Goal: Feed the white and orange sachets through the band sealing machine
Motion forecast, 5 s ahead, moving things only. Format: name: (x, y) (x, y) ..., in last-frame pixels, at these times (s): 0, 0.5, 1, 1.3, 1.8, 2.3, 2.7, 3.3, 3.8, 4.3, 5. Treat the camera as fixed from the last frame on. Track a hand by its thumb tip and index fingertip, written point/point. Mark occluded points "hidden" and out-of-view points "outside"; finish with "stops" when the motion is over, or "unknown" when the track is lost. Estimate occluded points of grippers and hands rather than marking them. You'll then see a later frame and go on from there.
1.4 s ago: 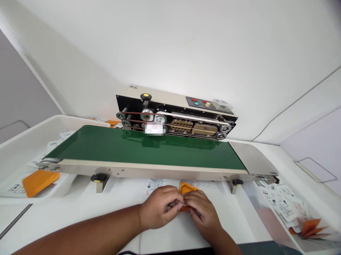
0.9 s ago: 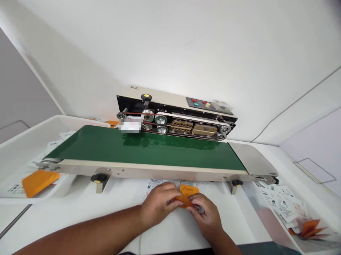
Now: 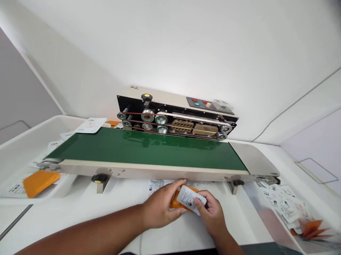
white printed sachet: (191, 199) (189, 201) (220, 184) (248, 137) (227, 138) (213, 137) (213, 137) (213, 137) (213, 137) (213, 137) hidden
orange sachet: (193, 190) (193, 190) (193, 190) (193, 190) (193, 190) (193, 190) (188, 203) (186, 201) (187, 205) (183, 195) (184, 194)
left hand: (182, 211)/(185, 183) (182, 196)/(183, 193) (184, 216)/(185, 208) (182, 212)/(184, 208) (183, 210)/(183, 211) (180, 209)/(180, 213) (180, 208)/(183, 211) (182, 205)/(188, 195) (182, 199)/(179, 197) (181, 194)/(181, 188) (181, 192)/(181, 186)
right hand: (195, 199)/(194, 198) (201, 201)/(201, 194) (220, 185)/(217, 185) (249, 141)/(251, 139) (230, 139)/(232, 140) (218, 197)/(222, 204) (190, 212)/(184, 198) (193, 200)/(191, 196) (196, 197)/(192, 195) (195, 198)/(194, 187) (198, 197)/(196, 191)

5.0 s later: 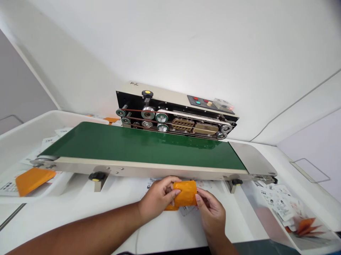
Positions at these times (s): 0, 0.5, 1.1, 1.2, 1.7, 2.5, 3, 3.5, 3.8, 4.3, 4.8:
orange sachet: (185, 193) (185, 193) (185, 193) (185, 193) (185, 193) (188, 209) (184, 205) (182, 204) (183, 203) (184, 201) (185, 207)
left hand: (181, 191)/(180, 185) (181, 190)/(180, 184) (181, 191)/(180, 184) (181, 191)/(180, 184) (180, 190)/(180, 184) (186, 203)/(184, 196) (184, 196)/(179, 190) (182, 192)/(183, 188) (182, 193)/(184, 185) (181, 191)/(180, 190) (182, 196)/(184, 195)
right hand: (197, 196)/(195, 190) (197, 197)/(196, 187) (198, 200)/(195, 191) (198, 200)/(195, 192) (197, 199)/(195, 191) (195, 197)/(194, 190) (195, 195)/(193, 196) (194, 197)/(192, 195) (191, 198)/(190, 193) (190, 200)/(188, 189) (190, 201)/(189, 197)

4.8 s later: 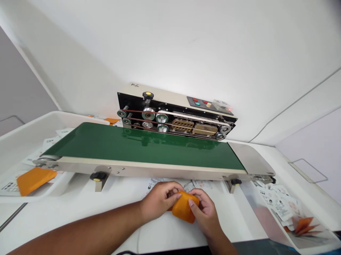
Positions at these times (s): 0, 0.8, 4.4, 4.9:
orange sachet: (185, 206) (189, 195) (240, 137) (243, 136)
left hand: (182, 196)/(183, 195) (181, 190)/(181, 189) (177, 203)/(185, 205) (177, 204)/(184, 205)
right hand: (190, 200)/(188, 196) (194, 195)/(195, 183) (245, 138)/(247, 136) (247, 139)/(249, 134)

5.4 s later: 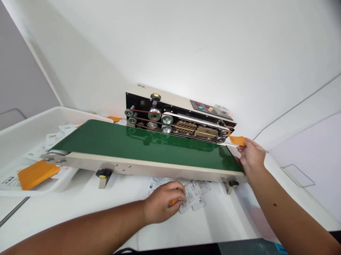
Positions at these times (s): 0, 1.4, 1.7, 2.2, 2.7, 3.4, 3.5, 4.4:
orange sachet: (238, 141) (201, 135) (201, 135) (197, 133) (227, 146) (245, 143) (247, 142) (219, 139)
white printed sachet: (188, 198) (194, 193) (191, 200) stops
right hand: (242, 141)/(244, 139) (209, 198)/(200, 191) (212, 174)/(209, 167) (204, 137)/(204, 141) (238, 155)/(234, 150) (256, 150)/(255, 144) (255, 147)/(256, 143) (221, 189)/(215, 180)

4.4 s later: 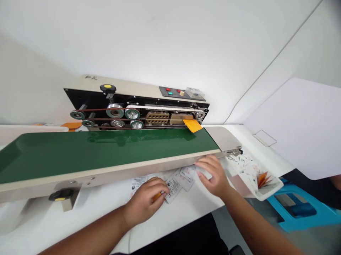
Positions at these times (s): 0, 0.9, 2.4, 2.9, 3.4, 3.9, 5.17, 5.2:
orange sachet: (157, 196) (157, 198) (156, 195) (156, 198) (156, 199) (150, 185) stops
white printed sachet: (184, 181) (193, 172) (204, 125) (75, 132) stops
white printed sachet: (188, 173) (188, 173) (188, 173) (188, 173) (187, 176) (174, 180) (172, 188) (172, 188)
left hand: (166, 194)/(170, 195) (166, 195)/(170, 197) (165, 195)/(166, 195) (166, 195)/(167, 198) (166, 196)/(167, 199) (166, 199)/(170, 184) (164, 196)/(167, 191) (164, 196)/(167, 190)
right hand: (201, 173)/(195, 166) (203, 184)/(196, 178) (208, 126)/(209, 124) (192, 182)/(187, 182) (191, 183)/(186, 176) (172, 181)/(169, 180) (174, 190)/(174, 189) (174, 191)/(174, 189)

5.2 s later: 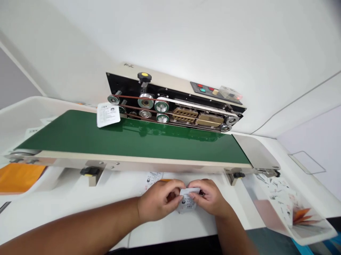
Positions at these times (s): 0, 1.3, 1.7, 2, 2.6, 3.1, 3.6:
orange sachet: (166, 181) (166, 181) (166, 181) (166, 181) (166, 181) (170, 201) (160, 184)
white printed sachet: (190, 192) (188, 190) (187, 186) (187, 185) (243, 148) (237, 131) (219, 129)
left hand: (180, 198)/(184, 193) (180, 190)/(180, 183) (178, 186)/(174, 181) (177, 185)/(168, 184) (183, 208)/(186, 199) (182, 202)/(183, 202) (182, 229)/(194, 204)
right hand: (190, 195)/(189, 193) (192, 188)/(190, 182) (198, 183)/(197, 178) (192, 194)/(193, 176) (254, 144)/(252, 145) (239, 137)/(238, 132) (215, 178)/(211, 173)

